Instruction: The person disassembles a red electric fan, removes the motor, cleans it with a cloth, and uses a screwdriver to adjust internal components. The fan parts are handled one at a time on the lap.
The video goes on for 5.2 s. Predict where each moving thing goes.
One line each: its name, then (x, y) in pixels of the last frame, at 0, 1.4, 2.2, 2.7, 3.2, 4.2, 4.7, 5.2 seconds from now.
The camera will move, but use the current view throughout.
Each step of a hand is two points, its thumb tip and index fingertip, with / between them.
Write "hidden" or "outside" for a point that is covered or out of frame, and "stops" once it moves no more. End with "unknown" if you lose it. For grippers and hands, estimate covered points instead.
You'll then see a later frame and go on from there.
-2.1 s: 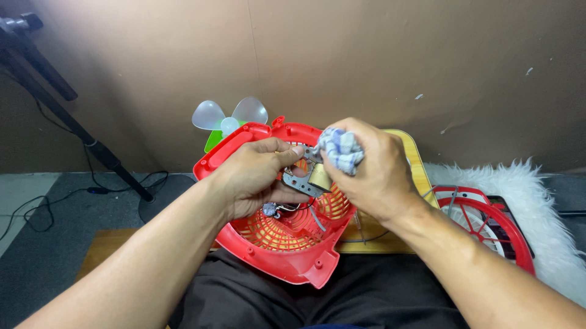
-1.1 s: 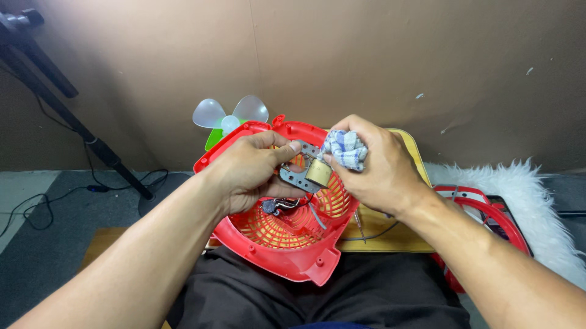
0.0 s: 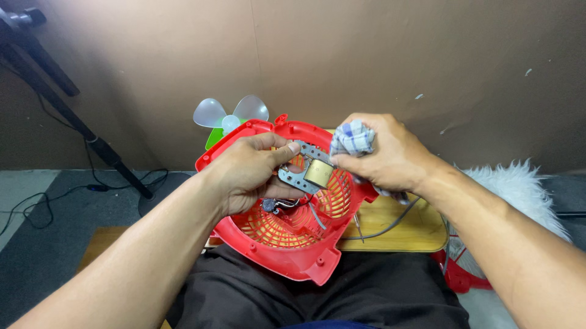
metal fan motor with yellow coil: (308, 168) (299, 174) (299, 171) (294, 176) (294, 179) (292, 183) (295, 194) (294, 195)
blue and white checked cloth: (353, 142) (353, 169) (345, 169) (341, 175) (352, 168) (342, 169) (339, 173) (340, 173)
left hand: (296, 143)/(300, 153) (285, 150)/(299, 150) (286, 147)/(297, 147) (286, 155)/(290, 152) (291, 157)/(296, 159) (305, 185)/(301, 150) (305, 198)/(306, 156) (307, 198)/(306, 156)
right hand: (332, 159)/(339, 148) (322, 153)/(324, 154) (317, 148)/(316, 155) (311, 180)/(316, 187) (324, 146)/(323, 148) (312, 151)/(310, 153) (310, 162)/(308, 164) (312, 163)/(309, 167)

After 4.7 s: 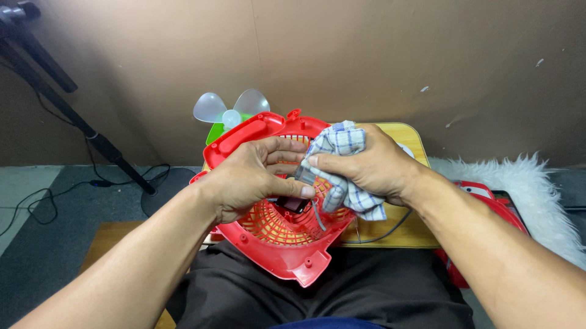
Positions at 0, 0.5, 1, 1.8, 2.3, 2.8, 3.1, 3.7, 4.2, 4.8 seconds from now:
metal fan motor with yellow coil: (297, 190) (296, 191) (297, 190) (295, 185) (289, 168) (306, 167) (302, 174) (301, 184) (300, 183) (297, 181)
blue and white checked cloth: (342, 168) (343, 169) (340, 167) (351, 180) (328, 163) (352, 178) (358, 166) (334, 155) (340, 159) (337, 175)
left hand: (307, 194)/(308, 151) (309, 194)/(308, 151) (306, 193)/(306, 151) (308, 154)/(299, 164) (278, 138)/(283, 166) (310, 196)/(315, 138) (306, 185)/(313, 165) (307, 184)/(311, 183) (303, 185)/(307, 183) (295, 168)/(308, 166)
right hand: (312, 157)/(310, 159) (314, 158)/(312, 162) (313, 158)/(312, 162) (304, 171)/(309, 170) (298, 185)/(305, 170) (314, 159)/(304, 158) (322, 138)/(323, 147) (316, 172)/(320, 163) (323, 176)/(331, 174) (310, 159)/(321, 153)

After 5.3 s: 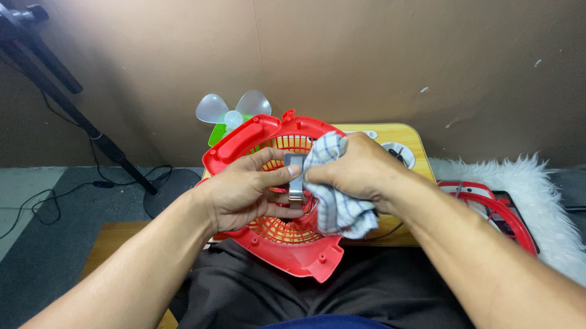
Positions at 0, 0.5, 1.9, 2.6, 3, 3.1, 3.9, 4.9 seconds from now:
metal fan motor with yellow coil: (295, 177) (303, 188) (300, 181) (296, 180) (296, 180) (299, 178) (291, 184) (289, 186)
blue and white checked cloth: (338, 190) (335, 173) (337, 168) (338, 173) (332, 171) (335, 154) (336, 151) (334, 172)
left hand: (296, 166)/(303, 158) (296, 166)/(313, 163) (292, 161)/(305, 162) (289, 158)/(302, 156) (291, 157)/(302, 155) (289, 156)/(302, 154) (281, 166)/(290, 174) (283, 161)/(292, 164)
right hand: (310, 173)/(316, 172) (306, 159)/(309, 154) (309, 169)/(317, 170) (306, 171)/(306, 171) (303, 172)/(308, 171) (307, 163)/(315, 166) (311, 160)/(319, 160) (301, 158)/(303, 163)

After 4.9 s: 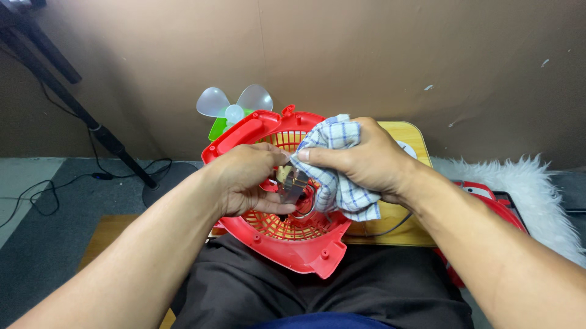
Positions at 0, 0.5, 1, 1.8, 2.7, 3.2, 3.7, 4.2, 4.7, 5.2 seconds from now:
metal fan motor with yellow coil: (290, 182) (288, 186) (287, 176) (283, 174) (308, 164) (304, 163) stops
blue and white checked cloth: (337, 168) (327, 159) (343, 167) (336, 184) (362, 172) (332, 171) (345, 177) (338, 187) (339, 182) (337, 179)
red fan housing with grille: (286, 193) (285, 192) (284, 193) (286, 194) (287, 191) (286, 189) (287, 193) (287, 190) (290, 188) (300, 185)
left hand: (285, 157)/(293, 160) (282, 161)/(291, 164) (276, 159)/(287, 165) (279, 150)/(295, 161) (309, 197)/(301, 152) (313, 192)/(309, 146) (309, 194)/(305, 139) (309, 185)/(306, 135) (305, 183)/(301, 130) (305, 191)/(301, 136)
right hand: (303, 154)/(305, 159) (304, 174)/(305, 167) (312, 156)/(317, 163) (303, 176)/(302, 166) (336, 148)/(336, 149) (339, 181)/(319, 160) (323, 176)/(326, 184) (326, 157)/(321, 159) (318, 157)/(315, 160) (353, 181)/(321, 167)

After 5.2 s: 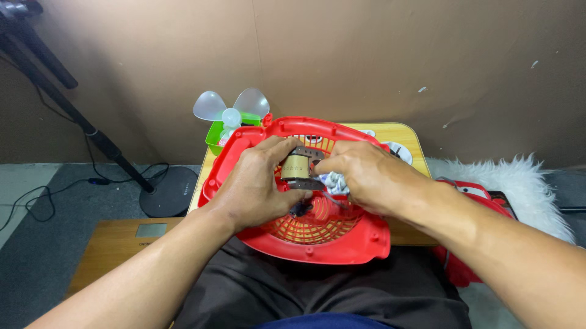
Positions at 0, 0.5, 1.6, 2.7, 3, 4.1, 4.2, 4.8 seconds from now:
metal fan motor with yellow coil: (301, 167) (301, 165) (299, 163) (292, 153) (293, 154) (291, 159) (295, 157) (303, 149)
blue and white checked cloth: (335, 183) (323, 162) (353, 169) (329, 175) (320, 187) (437, 156) (451, 165) (525, 188)
left hand: (304, 196)/(299, 141) (306, 193)/(301, 143) (304, 191)/(296, 138) (305, 176)/(288, 137) (304, 179)/(293, 140) (300, 184)/(291, 147) (305, 183)/(298, 145) (312, 172)/(304, 142)
right hand: (351, 185)/(319, 171) (327, 170)/(317, 157) (332, 161)/(337, 151) (324, 183)/(316, 161) (320, 192)/(306, 164) (433, 128)/(427, 123) (440, 137)/(430, 132) (467, 180)/(450, 175)

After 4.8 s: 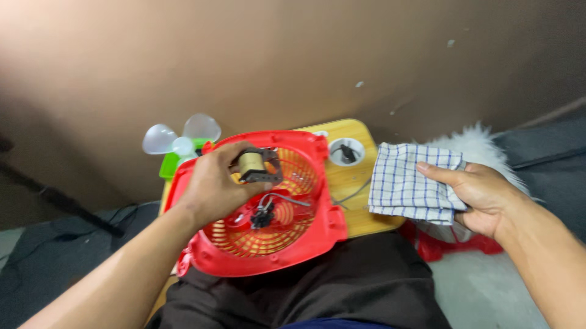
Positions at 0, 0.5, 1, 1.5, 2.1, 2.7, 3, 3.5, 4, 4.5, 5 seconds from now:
metal fan motor with yellow coil: (258, 165) (218, 173) (279, 162) (275, 167) (270, 172) (274, 172) (270, 174) (272, 178) (274, 181) stops
blue and white checked cloth: (414, 183) (431, 185) (381, 126) (357, 134) (337, 134) stops
clear-handled screwdriver: hidden (362, 211) (362, 211) (362, 211) (373, 170) (384, 131) (346, 145) (335, 161) (334, 154) (327, 150) (326, 146)
left hand: (270, 186)/(260, 158) (229, 193)/(216, 162) (286, 185)/(277, 151) (282, 189)/(275, 154) (277, 196)/(271, 161) (281, 195)/(273, 154) (280, 197)/(269, 156) (283, 205)/(272, 158) (284, 209)/(273, 157) stops
right hand: (423, 168)/(409, 166) (415, 181)/(405, 174) (390, 119)/(383, 117) (369, 124)/(382, 120) (337, 187)/(338, 181) (364, 143)/(367, 135) (314, 159)/(314, 148) (302, 177)/(300, 165) (298, 170)/(299, 164) (294, 167)/(295, 160) (296, 167)/(298, 159)

